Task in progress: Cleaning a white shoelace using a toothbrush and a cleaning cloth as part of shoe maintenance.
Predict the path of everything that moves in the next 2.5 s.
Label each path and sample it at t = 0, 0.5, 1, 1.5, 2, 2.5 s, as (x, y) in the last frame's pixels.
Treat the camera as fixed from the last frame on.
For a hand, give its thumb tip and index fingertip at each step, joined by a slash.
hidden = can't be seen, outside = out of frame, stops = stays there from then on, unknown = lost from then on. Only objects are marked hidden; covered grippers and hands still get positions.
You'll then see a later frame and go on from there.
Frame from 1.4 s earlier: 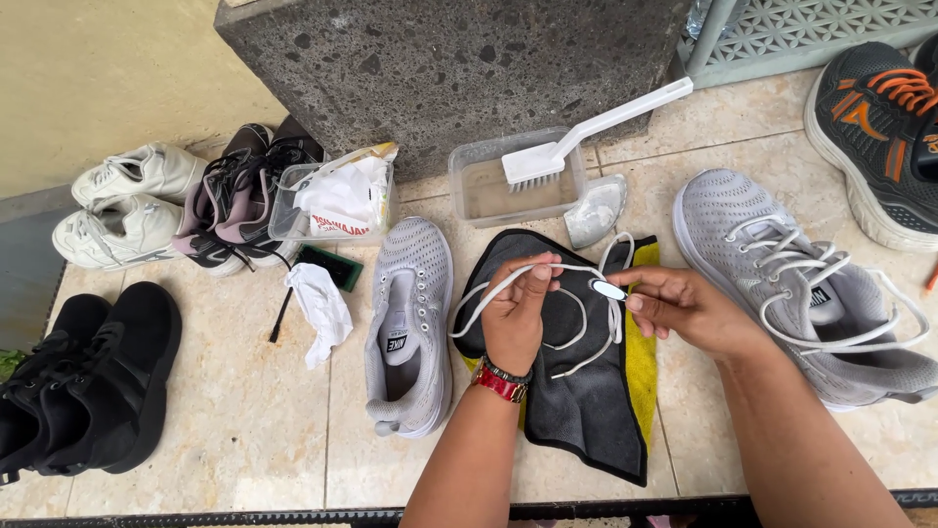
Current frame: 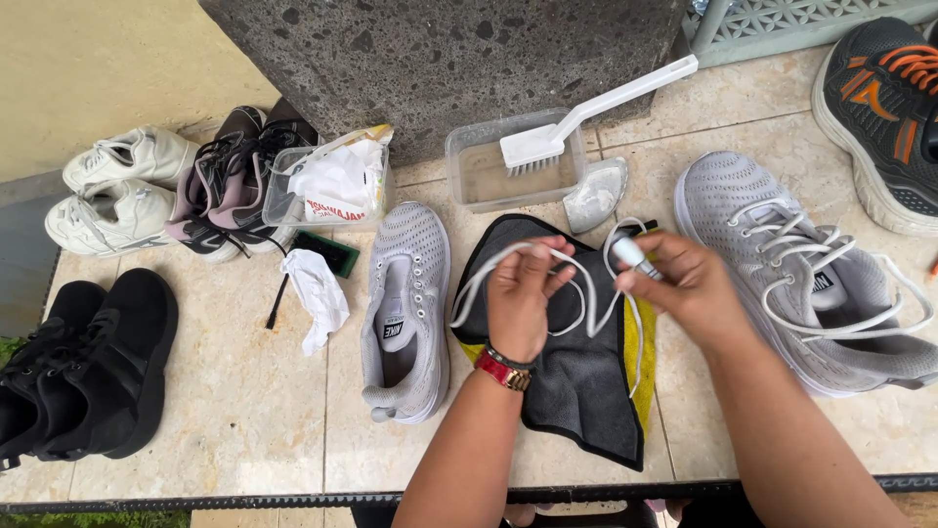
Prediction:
white shoelace: (580, 276) (603, 259) (607, 270) (609, 271) (567, 269) (533, 274)
white and black toothbrush: (639, 261) (669, 243) (641, 261) (665, 243) (778, 119) (877, 228)
left hand: (540, 246)/(552, 245) (576, 290)/(556, 266) (605, 270)/(613, 252) (601, 269)/(605, 251) (551, 270)/(568, 300) (512, 259)/(529, 276)
right hand: (617, 278)/(616, 247) (635, 262)/(642, 250) (608, 277)/(613, 268) (617, 270)/(616, 252) (719, 118)/(718, 101) (911, 171)/outside

